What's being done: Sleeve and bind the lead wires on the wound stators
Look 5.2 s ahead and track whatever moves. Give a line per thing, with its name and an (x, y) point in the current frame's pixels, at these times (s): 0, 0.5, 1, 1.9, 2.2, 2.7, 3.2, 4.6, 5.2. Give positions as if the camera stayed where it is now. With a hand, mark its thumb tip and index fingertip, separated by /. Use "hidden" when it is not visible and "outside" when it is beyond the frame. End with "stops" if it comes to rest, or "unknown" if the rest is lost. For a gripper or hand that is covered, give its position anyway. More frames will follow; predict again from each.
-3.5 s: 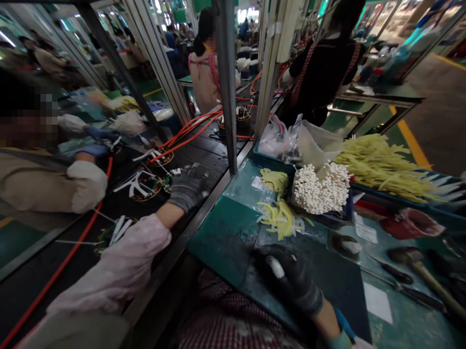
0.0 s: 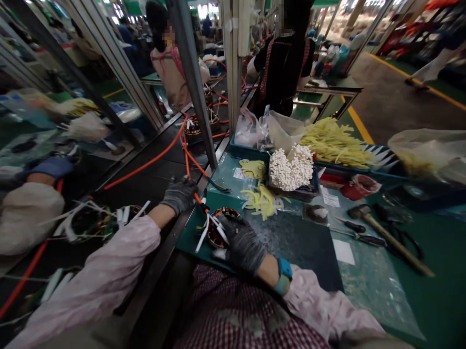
wound stator with orange cable: (223, 229) (246, 227) (256, 231) (259, 240) (259, 241) (270, 242) (265, 236) (274, 234) (272, 231)
left hand: (192, 197)/(197, 192) (182, 241)/(181, 239) unknown
right hand: (212, 255)/(213, 218) (268, 237)/(265, 219) (272, 291)/(256, 283) (275, 264)/(273, 248) (272, 255)/(271, 238) (307, 256)/(300, 246) (305, 242)/(302, 228) (315, 235)/(303, 231) (279, 253)/(277, 245)

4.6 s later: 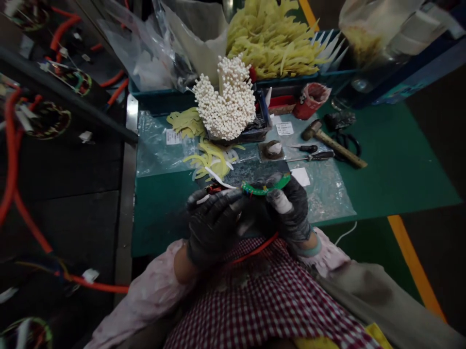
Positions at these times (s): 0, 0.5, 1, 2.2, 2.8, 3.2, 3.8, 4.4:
wound stator with orange cable: (222, 206) (209, 213) (211, 209) (213, 209) (212, 208) (199, 210) (200, 209) (215, 208)
curved yellow insulation piece: hidden hidden hidden (254, 200) (201, 193) (184, 198) (185, 198) (201, 196)
left hand: (242, 208)/(244, 204) (229, 234)/(223, 219) (191, 156)/(190, 155) (198, 207)/(183, 178) (211, 210)/(198, 192) (200, 220)/(177, 202) (199, 240)/(179, 203) (220, 229)/(200, 197)
right hand: (263, 191)/(254, 186) (227, 232)/(223, 223) (226, 226)/(222, 213) (255, 202)/(237, 193) (212, 229)/(206, 224) (203, 227)/(200, 223) (205, 230)/(195, 225) (223, 220)/(215, 204)

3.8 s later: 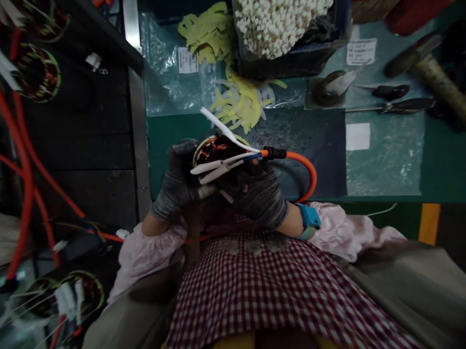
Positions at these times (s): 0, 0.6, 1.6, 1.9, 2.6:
wound stator with orange cable: (218, 162) (237, 162) (245, 156) (256, 154) (242, 151)
curved yellow insulation piece: (202, 145) (221, 146) (231, 140) (246, 131) (227, 134)
left hand: (216, 194)/(195, 149) (241, 186)/(221, 145) (252, 176)/(229, 133) (251, 176)/(246, 127) (243, 170)/(221, 129)
right hand: (222, 185)/(212, 179) (243, 178)/(237, 159) (262, 165)/(253, 147) (265, 169)/(255, 161) (249, 164)/(249, 155)

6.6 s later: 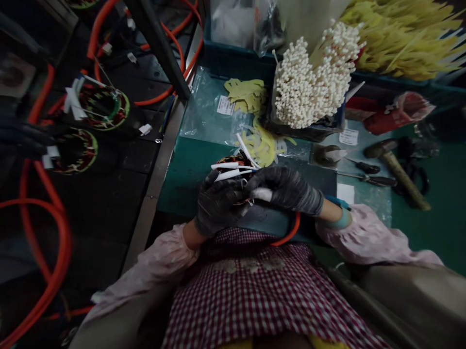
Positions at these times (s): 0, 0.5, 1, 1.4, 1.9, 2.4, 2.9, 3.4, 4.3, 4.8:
white cable tie: (250, 199) (246, 189) (245, 185) (255, 185) hidden hidden hidden hidden hidden hidden
white cable tie: hidden hidden hidden hidden hidden hidden hidden hidden (266, 208) (257, 213)
left hand: (246, 199)/(249, 191) (245, 200)/(245, 191) (247, 197)/(247, 192) (245, 199)/(246, 193) (244, 199)/(244, 189) (220, 200)/(227, 200) (236, 199)/(231, 194) (237, 198)/(233, 192) (237, 201)/(227, 194) (236, 201)/(233, 194)
right hand: (247, 191)/(247, 189) (251, 200)/(245, 200) (250, 198)/(245, 197) (261, 212)/(249, 216) (241, 173)/(238, 175) (231, 172)/(224, 158) (253, 147)/(251, 136) (277, 110)/(270, 108) (293, 206)/(288, 209) (286, 227)/(264, 228)

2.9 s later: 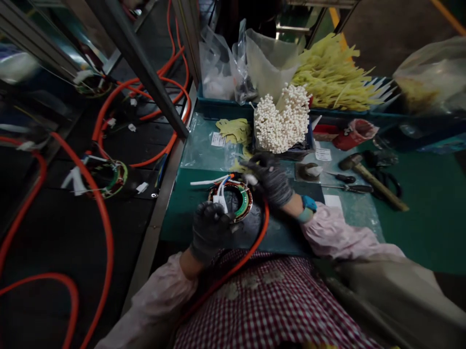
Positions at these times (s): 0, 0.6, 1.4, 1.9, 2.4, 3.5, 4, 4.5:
white cable tie: hidden hidden (263, 225) (256, 231) (242, 222) (240, 219) (237, 224) hidden
right hand: (245, 171)/(243, 162) (260, 142)/(255, 140) (286, 220)/(282, 223) (283, 241)/(264, 245) (234, 206)/(233, 200) (242, 225)/(239, 223) (264, 173)/(258, 173) (309, 172)/(315, 171)

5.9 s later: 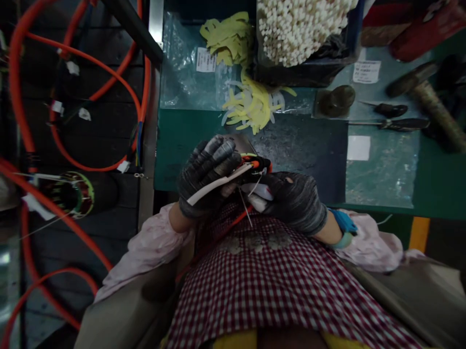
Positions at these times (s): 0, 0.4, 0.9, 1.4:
wound stator with orange cable: (237, 179) (256, 173) (263, 167) (269, 159)
white cable tie: (245, 207) (255, 203) (263, 199) (269, 194)
small white glue bottle: (258, 191) (277, 179) (290, 175) (304, 166)
left hand: (235, 187)/(244, 155) (264, 163)/(275, 145) (300, 147)/(286, 137) (303, 141)/(295, 142)
right hand: (246, 193)/(247, 183) (264, 182)/(269, 174) (274, 175)/(280, 167) (288, 165)/(294, 155)

